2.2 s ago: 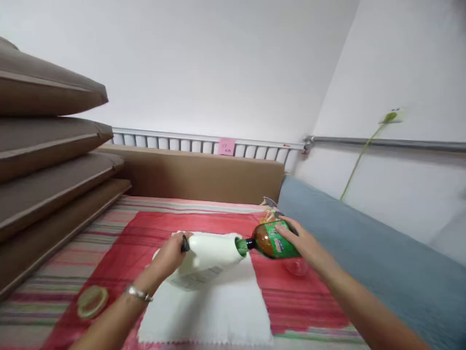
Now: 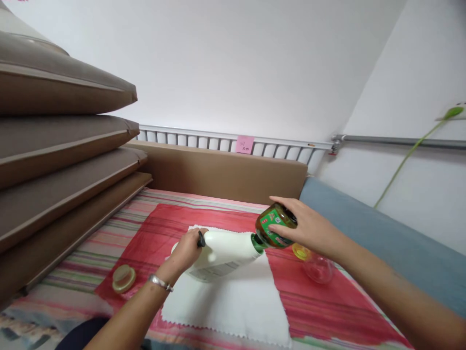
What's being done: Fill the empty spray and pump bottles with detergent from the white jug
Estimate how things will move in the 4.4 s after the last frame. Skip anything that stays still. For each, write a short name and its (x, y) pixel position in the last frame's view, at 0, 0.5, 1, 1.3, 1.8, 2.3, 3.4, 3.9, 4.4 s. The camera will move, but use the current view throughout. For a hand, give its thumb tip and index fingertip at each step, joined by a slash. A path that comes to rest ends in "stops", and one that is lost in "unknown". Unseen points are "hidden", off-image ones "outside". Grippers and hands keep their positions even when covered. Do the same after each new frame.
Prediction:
white detergent jug: (221, 255) (222, 254) (209, 248) (208, 242) (215, 235) (217, 236) (234, 230) stops
dark green pump bottle: (275, 227) (277, 231) (284, 247) (283, 265) (279, 270) (259, 281) (245, 289) (247, 288) (246, 296)
black pump head: (201, 239) (202, 239) (182, 236) (182, 230) (191, 234) (190, 238) (220, 253) (226, 258) (223, 255)
left hand: (201, 245)/(210, 242) (201, 247)/(210, 242) (189, 240)/(193, 233) (193, 233)/(193, 227) (203, 234)/(199, 230) (204, 239)/(200, 228) (231, 241)/(225, 231) (235, 246)/(234, 241) (231, 243)/(233, 240)
right hand: (270, 225)/(267, 201) (274, 227)/(272, 204) (299, 236)/(280, 236) (298, 255)/(285, 257) (291, 263)/(282, 262) (270, 268)/(261, 269) (255, 273)/(242, 275) (264, 286)/(250, 270) (257, 283)/(236, 300)

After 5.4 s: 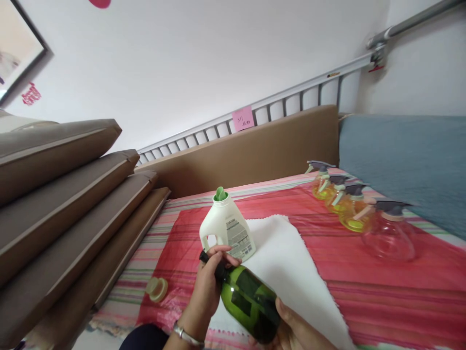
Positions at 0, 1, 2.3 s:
right hand: (273, 293)/(251, 311) (270, 284)/(245, 304) (268, 312)/(254, 279)

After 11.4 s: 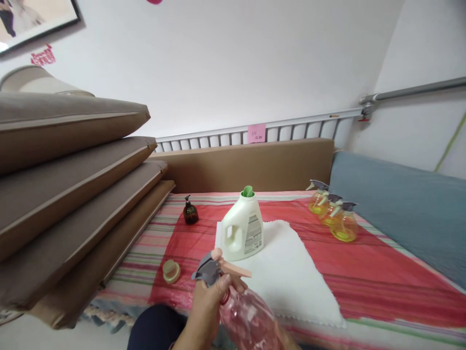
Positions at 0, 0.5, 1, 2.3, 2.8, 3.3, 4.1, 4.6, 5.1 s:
white detergent jug: (243, 226) (243, 226) (243, 226) (245, 228) (247, 227) (257, 234) (263, 253) stops
clear pink spray bottle: (250, 320) (252, 313) (257, 311) hidden hidden (373, 271) (366, 244) (367, 235) (362, 230)
grey and pink trigger spray head: (210, 268) (192, 258) (185, 258) (216, 227) (230, 221) (241, 223) (249, 235) stops
left hand: (229, 271)/(222, 245) (209, 258)/(203, 238) (194, 253)/(194, 249) (223, 225)/(219, 217) (238, 223)/(236, 217) (248, 229)/(248, 226) (254, 242)/(258, 226) (249, 244)/(257, 227) (248, 244)/(254, 228)
right hand: (261, 304)/(244, 296) (269, 305)/(250, 297) (269, 295)/(246, 284) unknown

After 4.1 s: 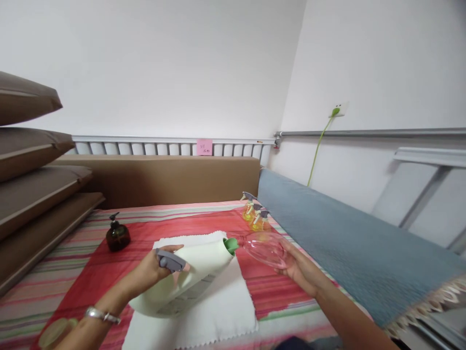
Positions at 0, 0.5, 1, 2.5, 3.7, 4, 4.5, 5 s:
white detergent jug: (187, 278) (187, 279) (185, 280) (181, 280) (177, 282) (176, 282) (176, 283) (172, 271)
clear pink spray bottle: (267, 250) (266, 243) (263, 239) (239, 228) (232, 228) (237, 225) (242, 227) (256, 236)
grey and pink trigger spray head: (171, 261) (173, 261) (173, 262) (169, 265) (165, 267) (163, 268) (165, 270) (149, 264)
left hand: (175, 269)/(184, 247) (171, 271)/(184, 248) (170, 271)/(182, 250) (165, 275)/(179, 252) (163, 278)/(176, 253) (163, 278)/(175, 254) (165, 279)/(176, 254) (160, 267)/(162, 244)
right hand: (280, 242)/(273, 235) (275, 232)/(269, 226) (270, 226)/(268, 222) (238, 235)/(236, 205) (232, 236)/(227, 203) (238, 232)/(233, 201) (243, 232)/(239, 202) (267, 228)/(260, 220)

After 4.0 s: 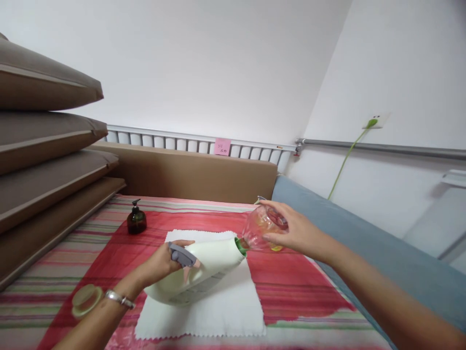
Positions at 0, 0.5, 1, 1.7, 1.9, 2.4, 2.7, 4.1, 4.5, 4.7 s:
white detergent jug: (197, 271) (198, 272) (196, 260) (214, 223) stops
clear pink spray bottle: (262, 227) (266, 229) (275, 241) (252, 248) (244, 253) (222, 273) (219, 280) (215, 282) (216, 280) (213, 277)
grey and pink trigger spray head: (183, 257) (185, 258) (172, 251) (187, 228) (187, 231) (148, 227) (139, 228) (194, 247) (190, 245) (184, 241)
left hand: (183, 266)/(194, 245) (186, 266)/(195, 246) (182, 255)/(183, 234) (197, 229)/(193, 217) (197, 232)/(194, 223) (159, 225)/(161, 218) (155, 223)/(157, 216) (205, 244)/(205, 241) (203, 248)/(203, 251) (197, 243)/(197, 250)
right hand: (263, 234)/(259, 203) (268, 234)/(264, 205) (290, 234)/(281, 225) (266, 244)/(256, 242) (258, 247)/(247, 244) (237, 263)/(228, 260) (233, 267)/(223, 264) (231, 267)/(220, 266) (224, 276)/(215, 273) (222, 289)/(215, 272)

